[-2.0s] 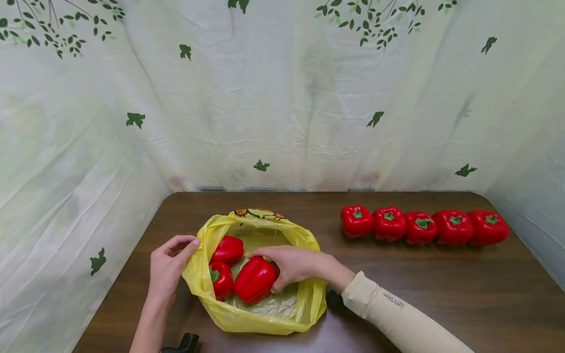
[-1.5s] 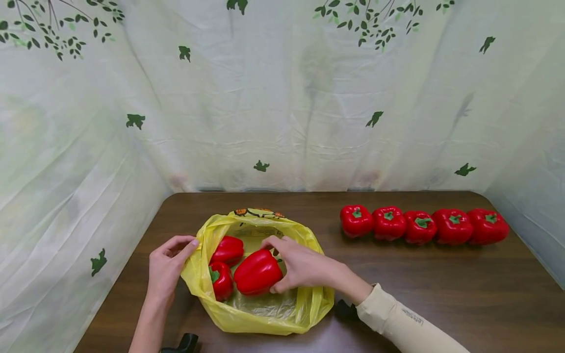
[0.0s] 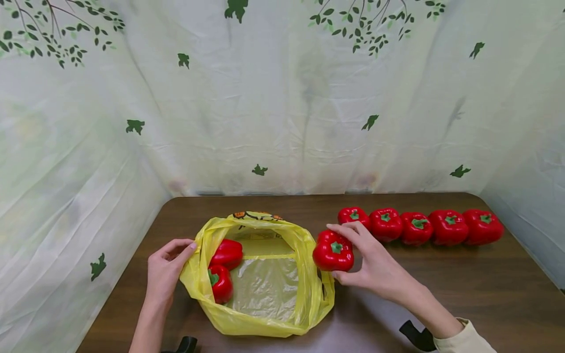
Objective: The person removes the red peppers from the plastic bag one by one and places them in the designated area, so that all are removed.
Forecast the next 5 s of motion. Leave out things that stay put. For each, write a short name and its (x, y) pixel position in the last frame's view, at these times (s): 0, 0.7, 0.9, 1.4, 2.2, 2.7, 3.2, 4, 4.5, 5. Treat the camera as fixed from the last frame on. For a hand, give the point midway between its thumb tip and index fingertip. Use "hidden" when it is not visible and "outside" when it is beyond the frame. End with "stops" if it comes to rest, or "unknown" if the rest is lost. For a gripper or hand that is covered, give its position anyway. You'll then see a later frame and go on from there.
red bell pepper: (333, 252) (358, 255) (359, 254) stops
right hand: (322, 250) (352, 254) (354, 253) (354, 250) (347, 245) (310, 249) (273, 256) (228, 245) (220, 248) (223, 252)

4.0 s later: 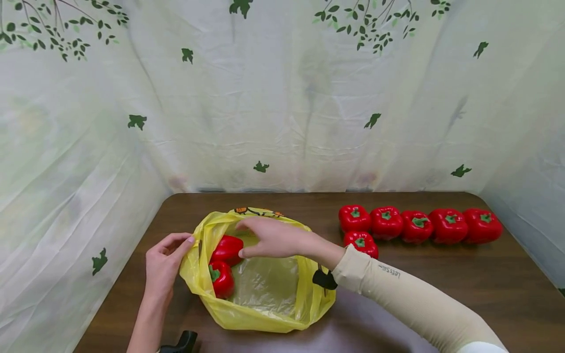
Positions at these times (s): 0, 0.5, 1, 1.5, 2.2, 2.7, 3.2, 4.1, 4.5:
red bell pepper: (227, 250) (227, 250) (228, 250) (237, 253) (234, 250) (242, 253) (250, 247) (286, 242) (318, 238)
right hand: (230, 241) (221, 244) (224, 249) (236, 250) (225, 247) (235, 250) (246, 246) (285, 244) (320, 240)

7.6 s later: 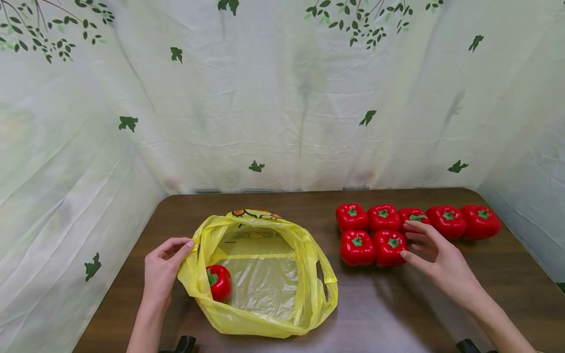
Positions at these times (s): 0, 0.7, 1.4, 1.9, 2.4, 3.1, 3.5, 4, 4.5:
red bell pepper: (219, 282) (219, 282) (219, 282) (219, 282) (219, 282) (218, 282) (221, 278) (227, 267) (232, 257)
right hand: (393, 238) (336, 242) (279, 257) (243, 262) (219, 262) (208, 278) (215, 276) (222, 266) (228, 257)

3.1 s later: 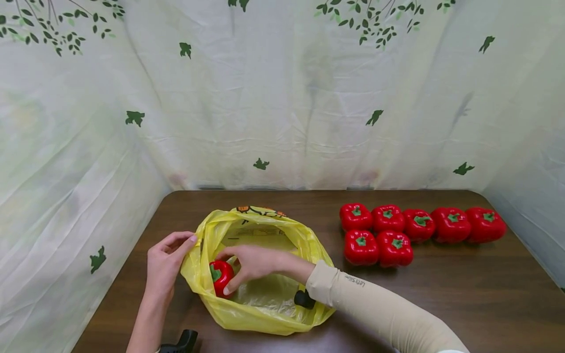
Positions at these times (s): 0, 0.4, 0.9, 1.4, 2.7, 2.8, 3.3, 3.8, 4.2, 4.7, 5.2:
red bell pepper: (222, 278) (225, 274) (231, 264) (237, 253) (304, 256) (311, 256) (350, 253) (401, 245) (435, 246) (444, 254) (436, 253)
right hand: (212, 274) (219, 272) (227, 262) (233, 254) (301, 256) (308, 257) (349, 253) (401, 245) (432, 247) (441, 254) (434, 252)

